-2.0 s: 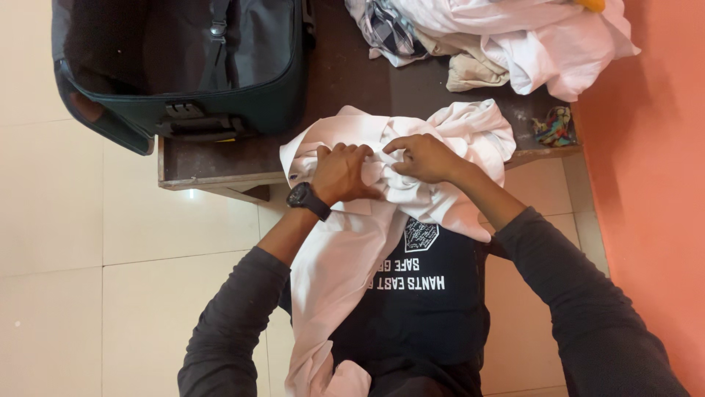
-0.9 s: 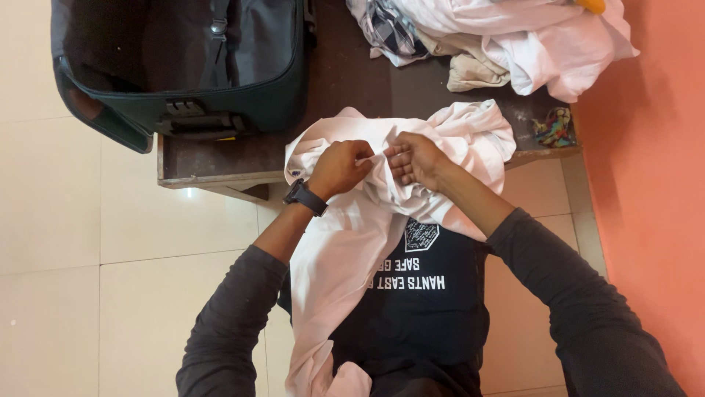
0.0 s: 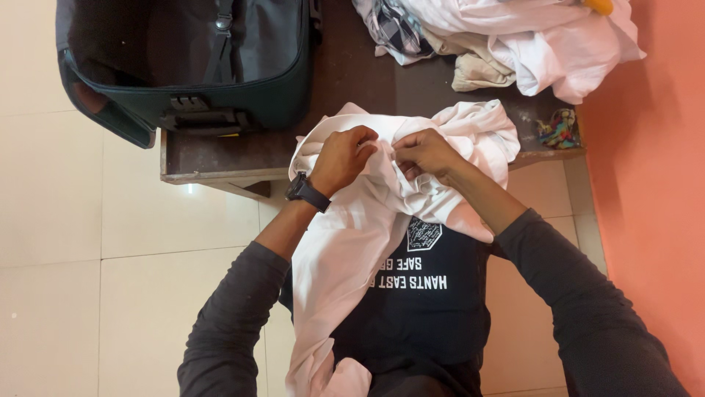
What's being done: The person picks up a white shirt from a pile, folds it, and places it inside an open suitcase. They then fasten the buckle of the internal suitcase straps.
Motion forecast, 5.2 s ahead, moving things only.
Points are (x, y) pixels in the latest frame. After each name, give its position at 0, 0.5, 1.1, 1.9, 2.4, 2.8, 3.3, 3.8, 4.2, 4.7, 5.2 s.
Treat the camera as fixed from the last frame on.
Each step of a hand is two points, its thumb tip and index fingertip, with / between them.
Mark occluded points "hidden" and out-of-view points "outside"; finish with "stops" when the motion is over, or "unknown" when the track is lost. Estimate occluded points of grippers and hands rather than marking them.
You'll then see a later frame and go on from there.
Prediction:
left hand: (374, 147)/(374, 139) (381, 146)/(378, 141) (378, 138)/(372, 127) (381, 152)/(384, 146) (388, 156)/(387, 151) (383, 149)/(381, 143) (381, 148)/(378, 143) (379, 149)/(380, 119) (378, 148)/(373, 132) (384, 144)/(370, 126) (393, 146)/(392, 121)
right hand: (395, 154)/(395, 159) (393, 137)/(396, 134) (391, 141)/(398, 140) (399, 157)/(402, 157) (396, 151)/(397, 148) (396, 142)/(390, 141) (392, 143)/(389, 140) (384, 147)/(381, 142) (390, 139)/(390, 133) (393, 141)/(400, 136) (396, 146)/(403, 142)

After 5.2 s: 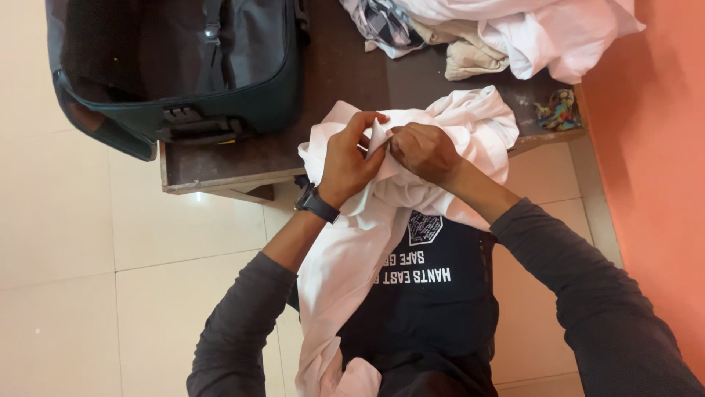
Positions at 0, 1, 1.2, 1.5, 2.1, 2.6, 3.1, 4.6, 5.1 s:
white collared shirt: (394, 190) (395, 190) (388, 189) (389, 176) (396, 164) (400, 165) (404, 156) (393, 167) (394, 151)
left hand: (383, 142)/(380, 118) (372, 132)/(362, 124) (347, 119)/(338, 118) (308, 108)/(296, 109) (311, 106)/(301, 105) (318, 109)/(308, 98) (373, 139)/(356, 94) (313, 103)/(315, 92) (288, 100)/(288, 88)
right hand: (386, 142)/(393, 138) (381, 138)/(383, 128) (379, 148)/(374, 123) (356, 251)/(337, 236) (416, 111)/(408, 100) (359, 255)/(339, 241) (423, 92)/(400, 98) (397, 163)/(396, 156) (432, 131)/(417, 127)

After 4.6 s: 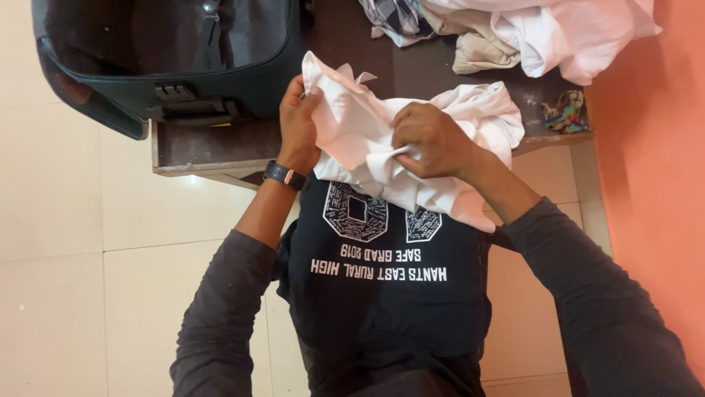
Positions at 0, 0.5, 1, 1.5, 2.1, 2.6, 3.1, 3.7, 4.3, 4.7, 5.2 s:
white collared shirt: (397, 160) (398, 143) (403, 154) (402, 165) stops
left hand: (318, 89)/(321, 78) (291, 84)/(292, 71) (330, 100)/(335, 80) (350, 117)/(364, 102) (372, 123)/(369, 121) (377, 130)/(377, 130) (364, 113)/(368, 119) (370, 121)/(369, 128) (382, 132)/(374, 122) (374, 130)/(366, 129) (376, 131)/(376, 123)
right hand: (401, 156)/(401, 149) (439, 125)/(424, 120) (373, 156)/(375, 146) (387, 133)/(391, 126) (393, 135)/(387, 124) (385, 135)/(389, 128) (386, 139)/(384, 131) (383, 132)/(390, 125) (382, 133)/(393, 122) (386, 132)/(388, 124) (381, 134)/(384, 130)

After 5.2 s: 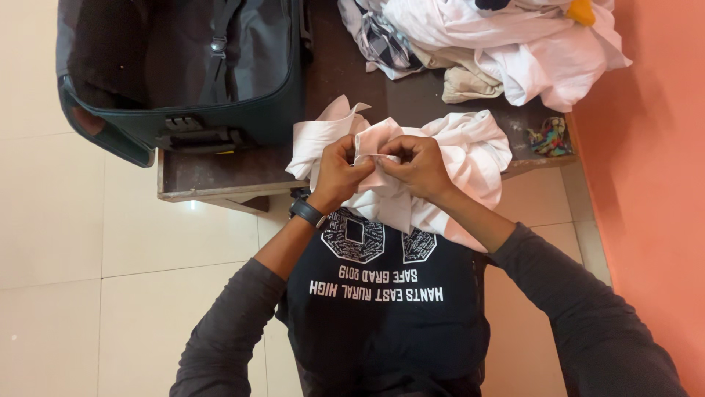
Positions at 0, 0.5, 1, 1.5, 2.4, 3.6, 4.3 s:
white collared shirt: (397, 187) (398, 188) (395, 190) (409, 182) (401, 194) (384, 220) (385, 215)
left hand: (374, 157)/(374, 150) (374, 159)/(369, 157) (373, 158)/(365, 147) (375, 198)/(384, 185) (344, 169)/(355, 153) (348, 183)/(362, 146) (346, 178)/(335, 149)
right hand: (379, 160)/(381, 156) (384, 156)/(394, 145) (383, 156)/(398, 146) (393, 156)/(395, 115) (364, 267)/(347, 253) (428, 131)/(425, 111) (482, 83)/(482, 60)

